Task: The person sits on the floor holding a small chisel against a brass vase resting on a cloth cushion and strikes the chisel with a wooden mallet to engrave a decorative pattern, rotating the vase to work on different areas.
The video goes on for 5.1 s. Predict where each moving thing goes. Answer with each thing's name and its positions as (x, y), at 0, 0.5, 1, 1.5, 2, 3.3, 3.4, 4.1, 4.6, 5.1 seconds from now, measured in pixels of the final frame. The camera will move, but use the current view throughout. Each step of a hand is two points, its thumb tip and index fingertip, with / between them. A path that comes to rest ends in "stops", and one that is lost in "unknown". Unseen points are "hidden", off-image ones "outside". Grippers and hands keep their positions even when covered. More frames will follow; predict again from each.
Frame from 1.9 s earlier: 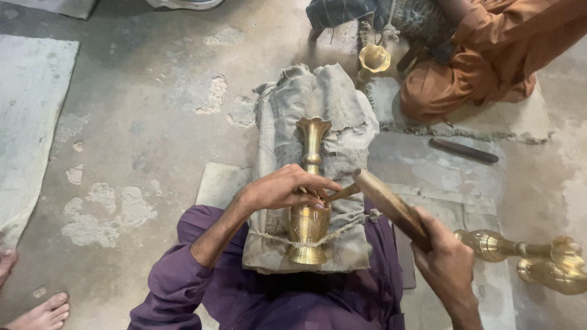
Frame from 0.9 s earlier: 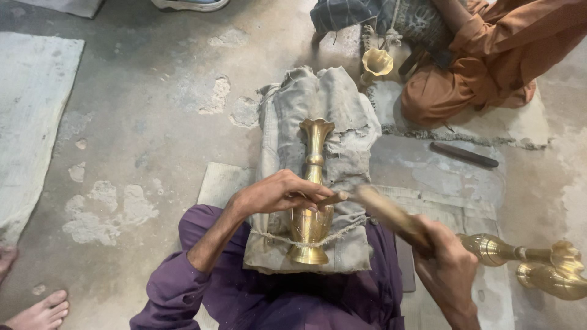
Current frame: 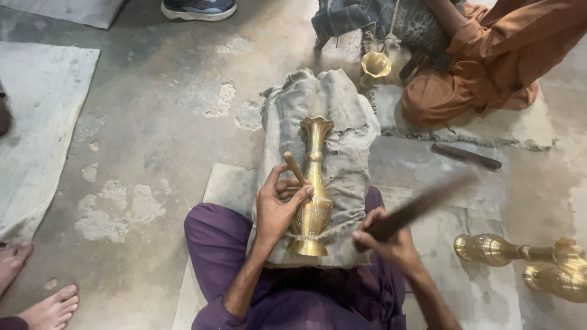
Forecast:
small metal chisel: (295, 170) (290, 171) (291, 170) (304, 163) (308, 162) (315, 170) (316, 169) (319, 173) stops
wooden mallet stick: (415, 210) (361, 134) (364, 128) (381, 136) (384, 137) (389, 159) (389, 159) (387, 159) (384, 156) (386, 151)
left hand: (308, 188)/(294, 165) (307, 185)/(289, 166) (308, 185)/(290, 167) (314, 185)/(303, 160) (313, 185)/(305, 158) (318, 190)/(313, 161) (318, 190)/(313, 161) (320, 193)/(319, 166) (320, 196)/(318, 167) (321, 198)/(319, 169)
right hand: (357, 236)/(367, 228) (372, 175)/(381, 132) (374, 127)/(334, 110) (396, 141)/(366, 118) (405, 157)/(383, 118) (403, 175)/(384, 140) (404, 173)/(386, 135) (403, 175)/(392, 139) (404, 179)/(396, 136) (403, 180)/(401, 137)

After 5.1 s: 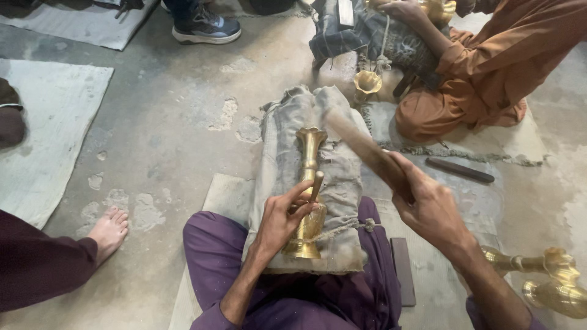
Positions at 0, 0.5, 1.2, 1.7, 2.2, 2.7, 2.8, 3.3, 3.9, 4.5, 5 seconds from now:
small metal chisel: (316, 187) (314, 190) (310, 194) (307, 196) (273, 184) (289, 175) (290, 175) (292, 176) (295, 174) (302, 176) (307, 180)
wooden mallet stick: (379, 162) (374, 165) (370, 168) (370, 170) (406, 194) (375, 192) (363, 172) (341, 139) (345, 148) (342, 140) (348, 141)
left hand: (317, 208)/(315, 180) (314, 209)/(311, 183) (315, 212)/(308, 186) (314, 211)/(305, 188) (284, 196)/(270, 176) (300, 194)/(286, 171) (301, 192)/(287, 169) (303, 193)/(289, 169) (306, 193)/(295, 171) (309, 196)/(301, 171) (312, 198)/(305, 171)
right hand: (396, 190)/(393, 149) (395, 196)/(390, 152) (396, 192)/(384, 152) (395, 194)/(387, 153) (381, 231)/(388, 209) (350, 232)/(358, 225) (367, 221)/(367, 199) (351, 169)/(359, 148) (367, 153)/(351, 144) (364, 157)/(364, 137) (375, 165)/(378, 151)

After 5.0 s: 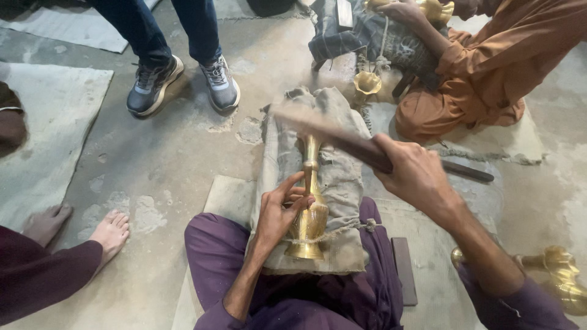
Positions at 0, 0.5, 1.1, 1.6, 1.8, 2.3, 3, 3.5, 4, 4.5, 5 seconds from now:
small metal chisel: (308, 181) (311, 183) (310, 185) (312, 186) (313, 186) (313, 187) (314, 193) (311, 197) (312, 198) (292, 177) (293, 178)
wooden mallet stick: (349, 142) (361, 156) (362, 142) (360, 163) (368, 171) (365, 166) (373, 177) (369, 181) (379, 185) (376, 167) (363, 149)
left hand: (314, 199)/(306, 172) (315, 202)/(309, 175) (314, 203)/(308, 177) (315, 205)/(309, 178) (315, 205)/(310, 179) (315, 208)/(311, 180) (317, 212)/(311, 185) (317, 214)/(308, 188) (316, 215)/(311, 193) (304, 194)/(288, 172) (307, 197)/(291, 173)
right hand: (376, 166)/(378, 152) (382, 175)/(383, 157) (377, 176)/(388, 160) (389, 179)/(376, 153) (388, 180)/(374, 159) (389, 180)/(378, 156) (397, 188)/(377, 165) (389, 190)/(373, 167) (401, 192)/(382, 179) (389, 184)/(390, 160) (376, 155)/(352, 134)

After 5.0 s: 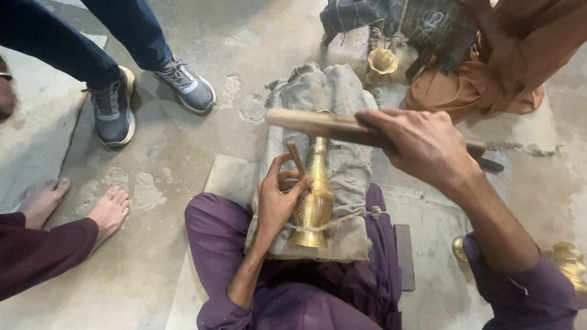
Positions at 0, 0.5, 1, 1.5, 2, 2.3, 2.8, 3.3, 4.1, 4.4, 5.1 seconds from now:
small metal chisel: (297, 160) (297, 161) (302, 162) (308, 164) (313, 167) (316, 169) (316, 169) (314, 171) (317, 173) (316, 173) (311, 177)
wooden mallet stick: (372, 133) (382, 126) (380, 129) (357, 115) (364, 121) (368, 132) (372, 129) (378, 134) (382, 151) (373, 128) (385, 152)
left hand: (311, 180)/(295, 155) (310, 180)/(295, 156) (311, 181)/(301, 157) (315, 183)/(306, 155) (319, 187)/(310, 158) (320, 189)/(314, 160) (320, 190)/(314, 161) (317, 190)/(310, 161) (320, 194)/(316, 164) (319, 194)/(313, 165) (316, 195)/(308, 169)
right hand: (386, 140)/(362, 117) (386, 122)/(363, 120) (384, 130)/(361, 128) (391, 142)/(377, 111) (398, 154)/(389, 121) (402, 163)/(388, 129) (398, 160)/(393, 127) (408, 163)/(402, 131) (403, 163)/(389, 138) (395, 163)/(394, 131) (402, 159)/(387, 136)

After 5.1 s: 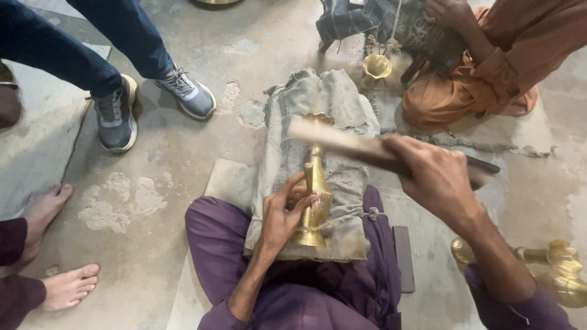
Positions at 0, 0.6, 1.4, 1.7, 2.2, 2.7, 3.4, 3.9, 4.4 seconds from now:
small metal chisel: (309, 180) (258, 202) (284, 210) (286, 211) (322, 167) (339, 176) (332, 170) (326, 165) (324, 167)
wooden mallet stick: (381, 154) (355, 204) (340, 216) (340, 216) (405, 209) (399, 177) (413, 166) (404, 159) (404, 169)
left hand: (315, 198)/(306, 172) (272, 211)/(258, 193) (302, 224)/(288, 203) (300, 225)/(290, 200) (319, 185)/(322, 154) (321, 191)/(342, 168) (321, 188)/(335, 160) (319, 185)/(325, 156) (319, 185)/(322, 154)
right hand: (398, 161)/(382, 139) (348, 244)/(352, 213) (326, 248)/(335, 232) (329, 250)/(335, 227) (351, 230)/(362, 225) (392, 216)/(409, 187) (414, 206)/(417, 164) (413, 188)/(408, 144) (414, 185)/(397, 142)

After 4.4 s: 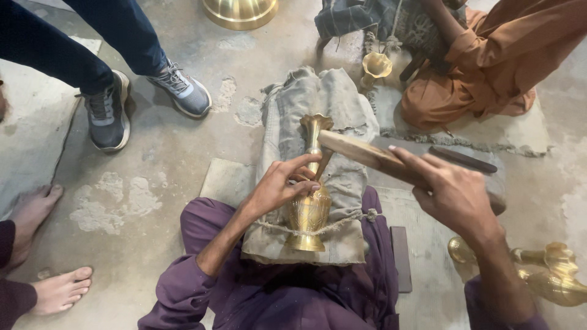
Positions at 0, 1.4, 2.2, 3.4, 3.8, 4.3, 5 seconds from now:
small metal chisel: (322, 168) (316, 170) (311, 172) (313, 175) (316, 177) stops
wooden mallet stick: (404, 170) (399, 164) (378, 149) (371, 145) (371, 155) stops
left hand: (317, 186)/(320, 154) (315, 189)/(314, 160) (313, 190)/(310, 162) (312, 194)/(311, 167) (313, 197)/(315, 169) stops
right hand: (413, 186)/(396, 143) (409, 176)/(385, 143) (404, 181)/(392, 134) (396, 171)/(386, 138) (395, 173)/(383, 144) (393, 176)/(382, 146) (390, 177)/(384, 150)

